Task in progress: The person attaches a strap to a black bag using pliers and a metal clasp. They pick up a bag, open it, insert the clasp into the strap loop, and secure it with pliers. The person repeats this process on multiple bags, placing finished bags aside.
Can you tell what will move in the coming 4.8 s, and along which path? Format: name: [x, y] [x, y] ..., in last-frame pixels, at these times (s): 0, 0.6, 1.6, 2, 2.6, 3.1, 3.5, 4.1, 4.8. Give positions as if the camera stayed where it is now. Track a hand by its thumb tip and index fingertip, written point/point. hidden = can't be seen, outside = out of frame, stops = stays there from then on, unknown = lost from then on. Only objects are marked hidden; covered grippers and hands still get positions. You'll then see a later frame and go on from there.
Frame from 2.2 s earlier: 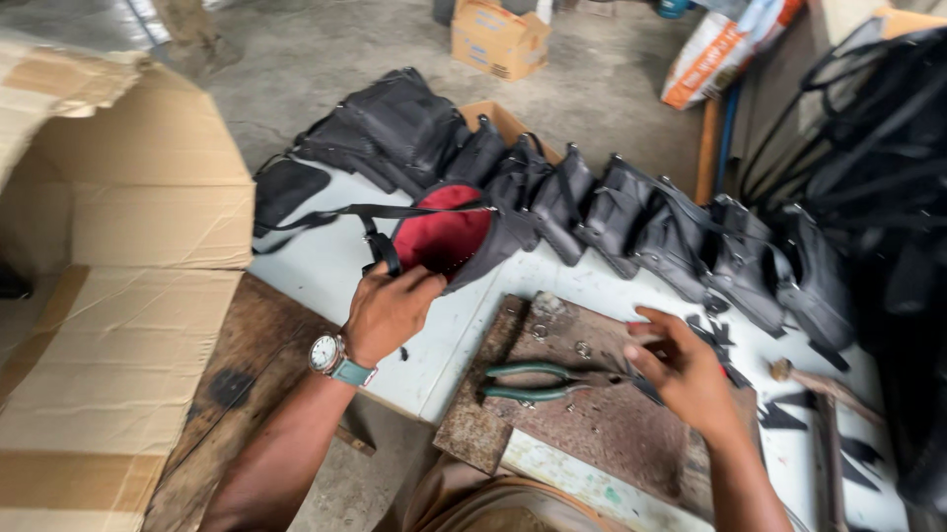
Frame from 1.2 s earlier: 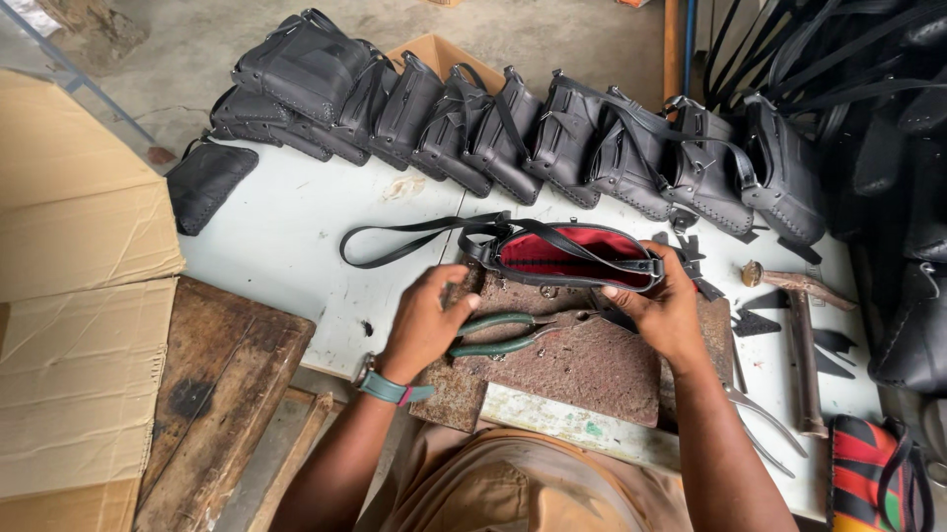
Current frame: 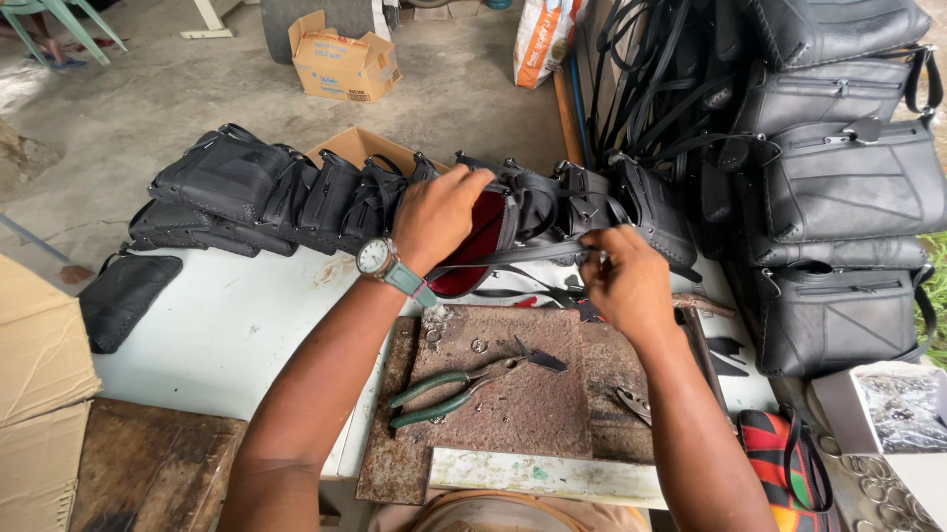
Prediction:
black bag with red lining and strap: [491, 233] [510, 301] [524, 269] [518, 273] [501, 289] [501, 288] [486, 301] [508, 294] [504, 311]
left hand: [470, 196]/[491, 181] [534, 248]/[552, 246] [578, 287]/[581, 266] [565, 282]/[557, 277] [556, 298]/[547, 299] [543, 295]/[542, 297] [535, 288]/[527, 294] [526, 272]/[522, 279] [495, 257]/[489, 268]
right hand: [595, 244]/[590, 229] [551, 279]/[568, 232] [570, 291]/[591, 268] [564, 301]/[581, 282] [555, 314]/[571, 299] [552, 321]/[564, 304] [542, 304]/[552, 301] [543, 294]/[557, 270] [552, 281]/[563, 263]

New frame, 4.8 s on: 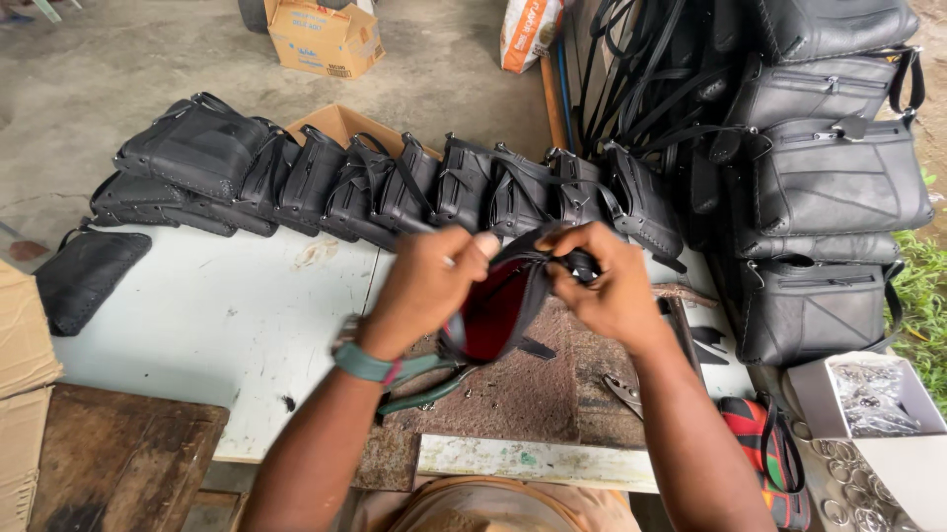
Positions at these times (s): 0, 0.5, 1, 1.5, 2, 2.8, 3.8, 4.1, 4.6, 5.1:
black bag with red lining and strap: [500, 300] [475, 456] [460, 471] [450, 475] [437, 444] [456, 432] [491, 421] [480, 447] [480, 451] [468, 457]
left hand: [493, 246]/[486, 256] [479, 402]/[489, 360] [466, 415]/[483, 376] [470, 425]/[460, 371] [453, 357]/[456, 358] [472, 347]/[465, 355] [492, 340]/[500, 344] [505, 364]/[494, 372] [505, 375]/[502, 368] [495, 386]/[484, 374]
right hand: [548, 270]/[561, 253] [518, 372]/[552, 321] [492, 422]/[506, 397] [492, 415]/[492, 400] [461, 361]/[459, 347] [491, 353]/[481, 342] [497, 343]/[506, 330] [524, 368]/[540, 359] [535, 377]/[549, 376] [521, 403]/[544, 406]

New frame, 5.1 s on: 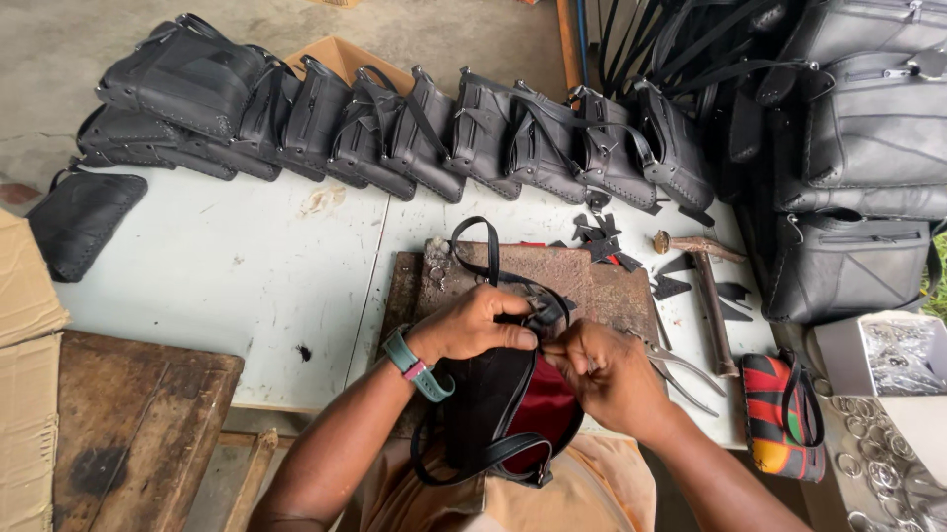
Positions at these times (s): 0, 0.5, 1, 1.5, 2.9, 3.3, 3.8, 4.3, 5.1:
black bag with red lining and strap: [506, 406] [504, 317] [220, 201] [211, 275] stops
black zippered leather bag with strap: [83, 219] [83, 219] [83, 219] [46, 199] outside [586, 134] [553, 186] outside [536, 282]
left hand: [537, 338]/[521, 325] [471, 259]/[451, 235] [159, 162]/[156, 185] [134, 235]/[66, 204] [70, 38]/outside [428, 265]/[407, 217] [353, 278]/[324, 194] outside [499, 298]/[485, 259]
right hand: [561, 355]/[588, 358] [615, 309]/[623, 250] [531, 212]/[545, 170] [360, 281]/[352, 249] [461, 266]/[446, 194] [614, 203]/[670, 136] [593, 241]/[664, 150] unknown

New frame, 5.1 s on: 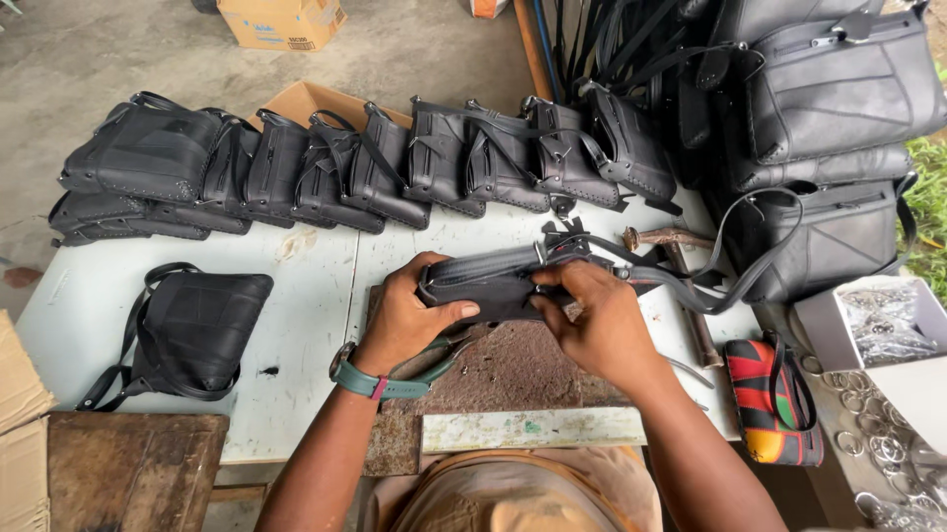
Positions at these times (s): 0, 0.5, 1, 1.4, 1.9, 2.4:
black zippered leather bag with strap: [503, 287] [501, 287] [506, 260] [514, 91] outside [34, 5]
left hand: [474, 307]/[456, 271] [474, 311]/[460, 274] [482, 267]/[469, 230] [430, 165]/[468, 157] [296, 109]/[285, 53] outside
right hand: [533, 310]/[541, 281] [551, 300]/[550, 280] [546, 246]/[559, 216] [567, 126]/[559, 70] outside [506, 121]/[514, 59]

